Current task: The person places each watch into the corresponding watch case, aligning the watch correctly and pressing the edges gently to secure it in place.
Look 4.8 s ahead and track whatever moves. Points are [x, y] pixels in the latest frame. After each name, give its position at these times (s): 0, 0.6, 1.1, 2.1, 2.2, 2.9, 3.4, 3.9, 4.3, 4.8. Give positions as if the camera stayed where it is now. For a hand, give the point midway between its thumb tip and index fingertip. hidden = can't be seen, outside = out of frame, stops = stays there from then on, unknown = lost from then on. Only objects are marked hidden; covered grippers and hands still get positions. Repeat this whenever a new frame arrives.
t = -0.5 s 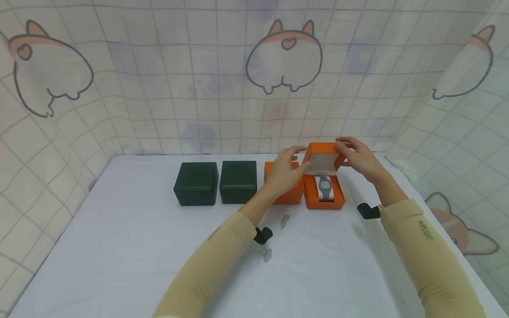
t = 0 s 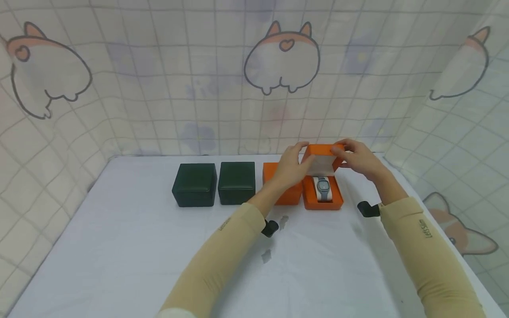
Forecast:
orange watch case: [323, 177] [323, 178] [324, 180] [325, 184] [325, 185] [326, 184] [326, 185] [328, 185] stops
left hand: [309, 149] [314, 151] [316, 156] [319, 167] [319, 168] [319, 174] [320, 176] [322, 178] [325, 180] [325, 183]
right hand: [327, 149] [328, 152] [330, 156] [330, 168] [330, 169] [330, 173] [330, 175] [332, 177] [334, 180] [335, 182]

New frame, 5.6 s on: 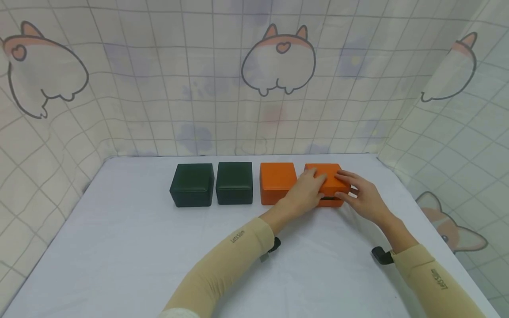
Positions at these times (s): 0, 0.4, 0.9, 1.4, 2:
left hand: [321, 185] [322, 186] [322, 190] [322, 195] [279, 178]
right hand: [331, 185] [331, 187] [330, 188] [335, 179] [348, 171]

